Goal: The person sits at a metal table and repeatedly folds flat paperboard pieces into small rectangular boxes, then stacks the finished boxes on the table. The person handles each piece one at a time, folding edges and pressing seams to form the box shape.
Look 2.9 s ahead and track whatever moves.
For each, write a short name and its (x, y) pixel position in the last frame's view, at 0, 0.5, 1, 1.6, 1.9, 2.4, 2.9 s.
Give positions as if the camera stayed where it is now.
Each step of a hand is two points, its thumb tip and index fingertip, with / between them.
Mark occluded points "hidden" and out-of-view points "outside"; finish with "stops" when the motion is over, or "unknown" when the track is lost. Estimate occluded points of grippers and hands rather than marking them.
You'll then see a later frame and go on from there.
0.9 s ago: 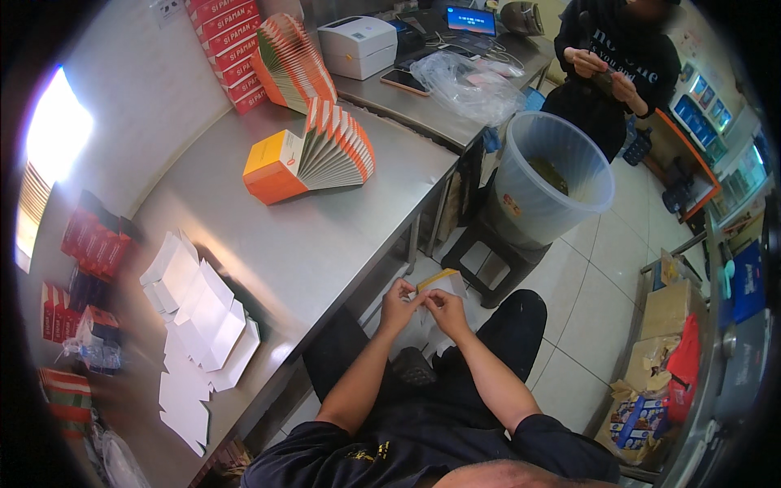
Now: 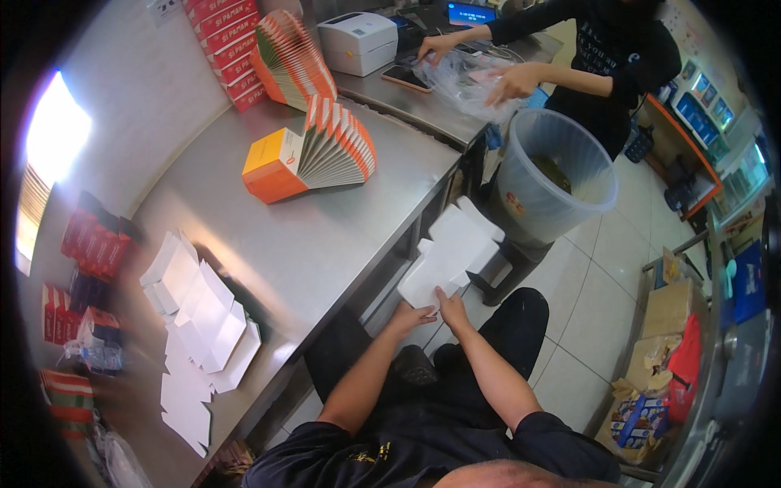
white and orange paperboard box blank: (449, 256) (417, 300) (407, 306) (404, 304) (401, 299) (403, 292) (427, 282)
left hand: (434, 309)/(428, 290) (418, 282)/(409, 277) (425, 292)/(426, 291) (425, 294)/(426, 294) (423, 297)/(423, 294) (422, 299)/(423, 299) (401, 288)/(393, 279)
right hand: (435, 287)/(435, 287) (430, 305)/(422, 288) (435, 289)/(435, 293) (431, 293)/(435, 294) (427, 295)/(431, 297) (431, 296)/(438, 301) (443, 290)/(450, 291)

